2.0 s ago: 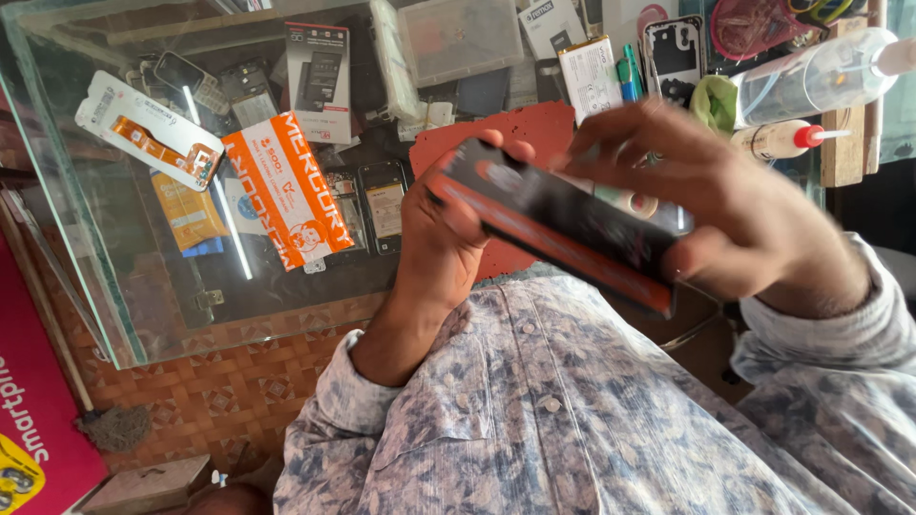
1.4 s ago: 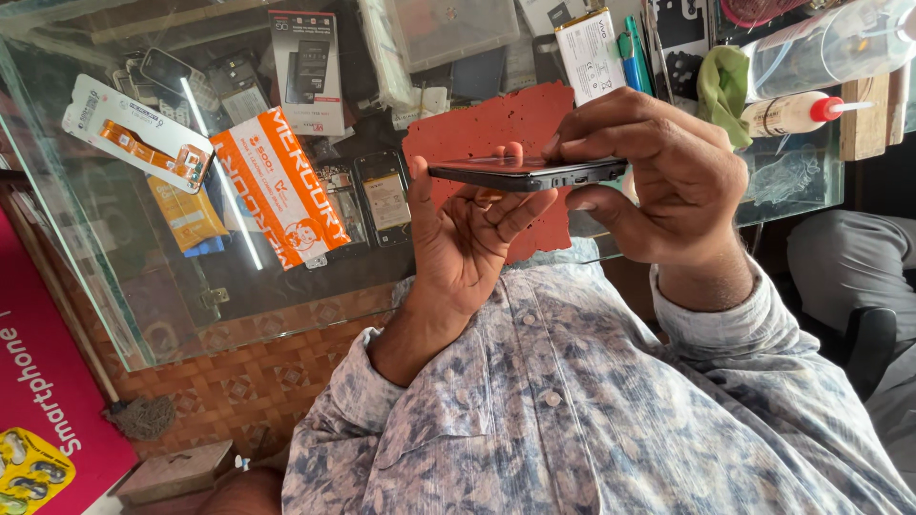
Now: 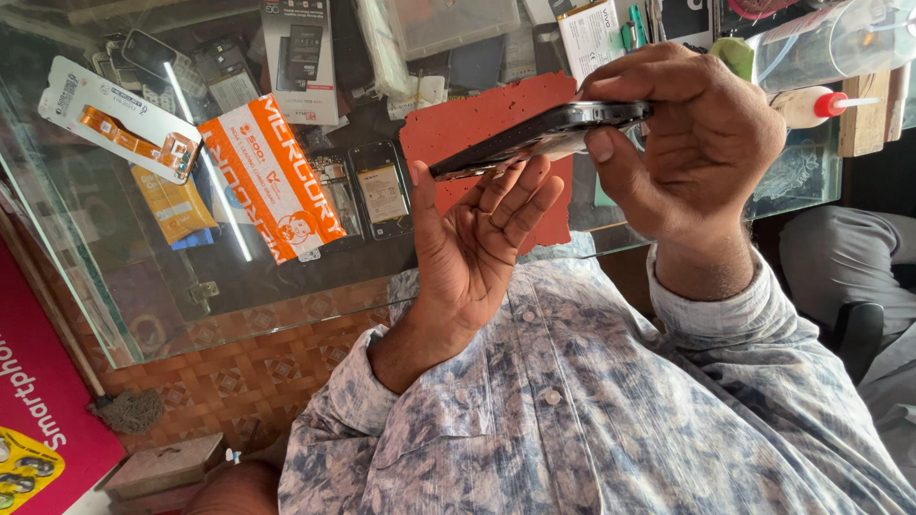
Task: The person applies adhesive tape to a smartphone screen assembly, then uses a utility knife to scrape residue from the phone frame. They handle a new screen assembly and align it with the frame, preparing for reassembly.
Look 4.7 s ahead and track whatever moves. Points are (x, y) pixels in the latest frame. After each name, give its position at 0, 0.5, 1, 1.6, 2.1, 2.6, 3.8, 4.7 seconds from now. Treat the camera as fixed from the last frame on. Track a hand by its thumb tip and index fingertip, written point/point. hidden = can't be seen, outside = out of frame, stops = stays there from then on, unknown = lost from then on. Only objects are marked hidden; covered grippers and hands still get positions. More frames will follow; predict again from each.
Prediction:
black smartphone with open back: (532, 139) (557, 73) (546, 162) (544, 207) (545, 206) (545, 212) (553, 202) (566, 193)
left hand: (413, 172)/(512, 154) (468, 233)/(539, 214) (509, 133)/(516, 63) (535, 157)/(551, 103) (531, 171)/(555, 113) (528, 182)/(567, 134) (535, 175)/(556, 110) (553, 203)/(556, 113)
right hand: (603, 124)/(619, 81) (630, 33)/(642, 5) (592, 85)/(603, 54) (576, 130)/(603, 116) (564, 130)/(588, 133) (561, 146)/(592, 145) (574, 159)/(610, 114) (588, 173)/(606, 133)

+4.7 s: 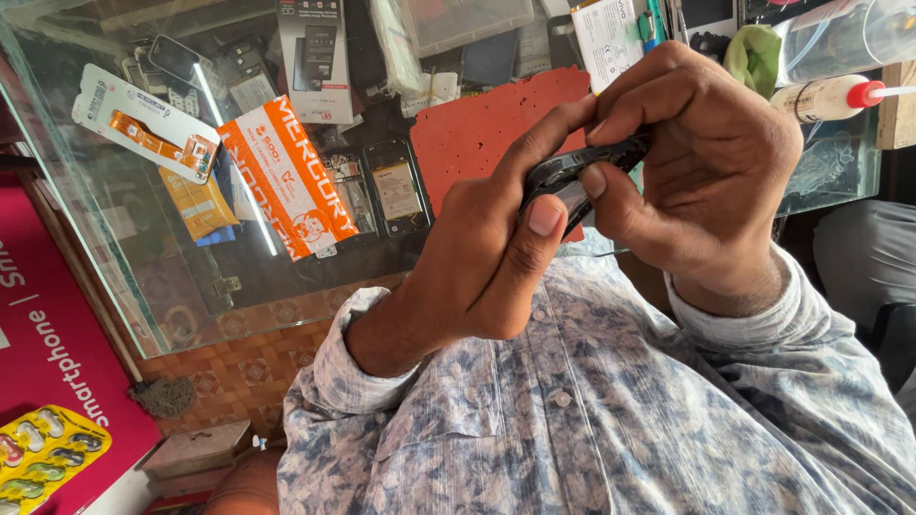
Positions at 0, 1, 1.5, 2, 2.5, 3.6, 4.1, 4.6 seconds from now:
black smartphone with open back: (571, 195) (556, 217) (561, 218) (571, 218) (573, 210) (580, 212) (583, 216) (592, 213)
left hand: (555, 206)/(563, 111) (518, 180)/(565, 104) (523, 174)/(563, 103) (541, 191)/(568, 129) (561, 195)/(571, 130) (570, 198)/(579, 128) (550, 202)/(576, 157) (572, 210)/(591, 152)
right hand: (595, 173)/(614, 132) (556, 156)/(566, 162) (564, 148)/(553, 173) (574, 194)/(593, 115) (577, 164)/(587, 121) (593, 159)/(590, 126) (619, 198)/(628, 128) (624, 193)/(640, 137)

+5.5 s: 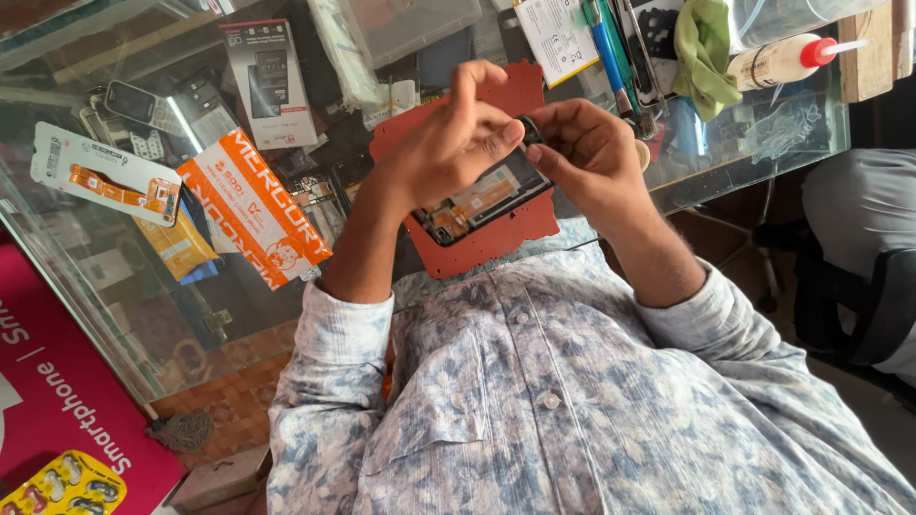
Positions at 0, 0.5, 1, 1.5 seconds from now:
black smartphone with open back: (487, 186) (481, 176) (477, 185) (459, 193)
left hand: (516, 138)/(496, 83) (469, 225)/(447, 148) (471, 236)/(440, 176) (453, 215)/(444, 205)
right hand: (533, 153)/(533, 122) (524, 160)/(536, 124) (514, 177)/(522, 152) (477, 209)/(456, 190)

